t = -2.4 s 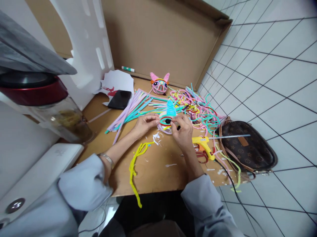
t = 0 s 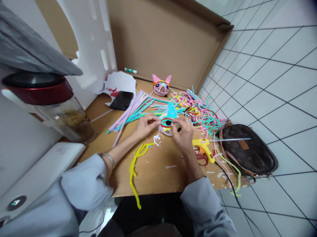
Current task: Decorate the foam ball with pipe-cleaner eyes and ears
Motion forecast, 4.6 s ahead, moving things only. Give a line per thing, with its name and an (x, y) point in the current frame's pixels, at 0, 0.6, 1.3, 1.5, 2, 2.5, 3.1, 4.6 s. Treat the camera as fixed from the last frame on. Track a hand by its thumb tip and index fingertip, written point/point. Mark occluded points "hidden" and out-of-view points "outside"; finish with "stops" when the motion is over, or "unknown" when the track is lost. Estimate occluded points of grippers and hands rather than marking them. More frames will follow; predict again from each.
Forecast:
left hand: (161, 123)/(159, 124) (164, 125)/(158, 123) (164, 125)/(163, 117) (164, 126)/(162, 117) (161, 124)/(158, 116) (161, 124)/(157, 117) (161, 123)/(156, 119) (160, 124)/(160, 124)
right hand: (173, 124)/(171, 123) (173, 125)/(171, 124) (174, 125)/(171, 124) (173, 124)/(171, 124) (172, 125)/(168, 124) (171, 125)/(170, 120) (170, 123)/(165, 118) (171, 120)/(168, 119)

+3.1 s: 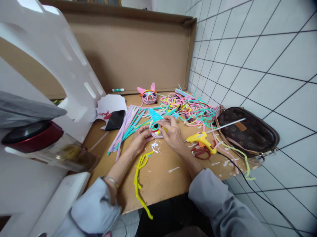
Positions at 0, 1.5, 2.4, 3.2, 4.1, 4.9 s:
short teal pipe cleaner: hidden (156, 130) (151, 132) (173, 116) hidden hidden
short yellow pipe cleaner: (159, 132) (160, 132) (158, 131) (157, 125) hidden hidden
left hand: (153, 131)/(149, 127) (153, 131)/(153, 131) (147, 127)/(147, 131) (148, 124)/(149, 118) (151, 130)/(153, 129) (151, 130)/(153, 130)
right hand: (161, 128)/(155, 124) (162, 125)/(159, 124) (162, 124)/(158, 120) (176, 112)/(170, 109) (159, 128)/(159, 123) (159, 128)/(157, 124)

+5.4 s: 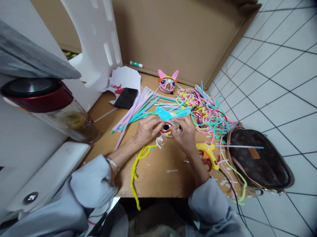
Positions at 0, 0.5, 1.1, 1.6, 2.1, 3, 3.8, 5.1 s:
foam ball head with blue ears: (169, 126) (168, 126) (169, 126) (169, 126) (170, 125) (171, 123) (170, 122) (167, 116)
short teal pipe cleaner: hidden hidden hidden hidden hidden (188, 121) (194, 121) (181, 123)
short yellow pipe cleaner: hidden hidden hidden hidden (173, 131) (174, 128) (172, 127) (169, 118)
left hand: (163, 124)/(163, 125) (162, 125)/(162, 125) (163, 123)/(163, 125) (163, 124)/(163, 125) (161, 123)/(157, 121) (169, 134)/(161, 117) (169, 135)/(160, 116) (161, 128)/(160, 109)
right hand: (171, 126)/(170, 121) (170, 126)/(170, 122) (171, 126)/(170, 122) (171, 126)/(171, 121) (181, 121)/(175, 117) (194, 120)/(189, 111) (200, 121)/(194, 115) (182, 124)/(179, 118)

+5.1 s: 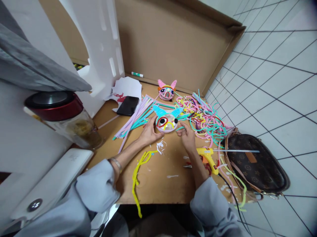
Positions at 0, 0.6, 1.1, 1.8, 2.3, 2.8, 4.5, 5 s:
short yellow pipe cleaner: (168, 124) (168, 125) (169, 124) (169, 126) (170, 128) (171, 128) (166, 134) (154, 152)
left hand: (161, 134)/(160, 116) (160, 120)/(156, 111) (168, 119)/(162, 115) (168, 121)/(163, 117) (169, 123)/(163, 117) (170, 124)/(164, 119) unknown
right hand: (181, 130)/(178, 124) (179, 130)/(178, 132) (177, 128)/(174, 128) (174, 130)/(173, 130) (173, 133)/(173, 135) (172, 133)/(172, 135) (167, 136)/(169, 144) (149, 160)/(151, 164)

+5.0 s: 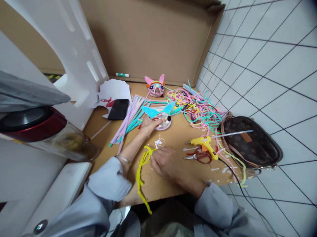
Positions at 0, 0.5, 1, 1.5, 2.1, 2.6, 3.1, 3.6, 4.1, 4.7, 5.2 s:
short teal pipe cleaner: hidden hidden (170, 142) (162, 129) (165, 131) (168, 128) stops
short yellow pipe cleaner: (153, 151) (159, 151) stops
left hand: (165, 119)/(156, 118) (162, 117)/(156, 116) (140, 111)/(141, 117) (159, 130)/(161, 129) (158, 130)/(160, 133) (165, 132)/(165, 134) (167, 130)/(164, 132) (163, 134)/(162, 135) (161, 131)/(161, 131) (166, 131)/(162, 134) (166, 131)/(162, 135)
right hand: (150, 159)/(153, 163) (160, 172)/(162, 166) (173, 132)/(170, 132) (162, 124)/(161, 123) (166, 129)/(165, 129) (167, 124)/(168, 128) (168, 124)/(167, 123) (176, 121)/(172, 114) (166, 125)/(165, 124) (165, 125)/(169, 126) (167, 127)/(170, 130)

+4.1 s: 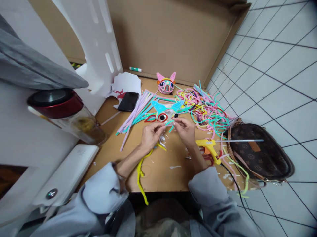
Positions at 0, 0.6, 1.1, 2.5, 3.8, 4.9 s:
short teal pipe cleaner: (170, 124) (172, 125) (171, 124) (153, 135) stops
red pipe cleaner loop: (151, 118) (151, 118) (151, 118) (149, 118) (189, 149) (178, 141)
left hand: (166, 127)/(166, 128) (171, 128)/(167, 130) (171, 128)/(167, 131) (145, 122)/(143, 122) (197, 149)/(191, 144) (185, 141)/(183, 141)
right hand: (172, 122)/(171, 121) (171, 121)/(175, 123) (172, 123)/(175, 127) (181, 118)/(181, 128) (195, 150)/(188, 145) (211, 150)/(212, 150)

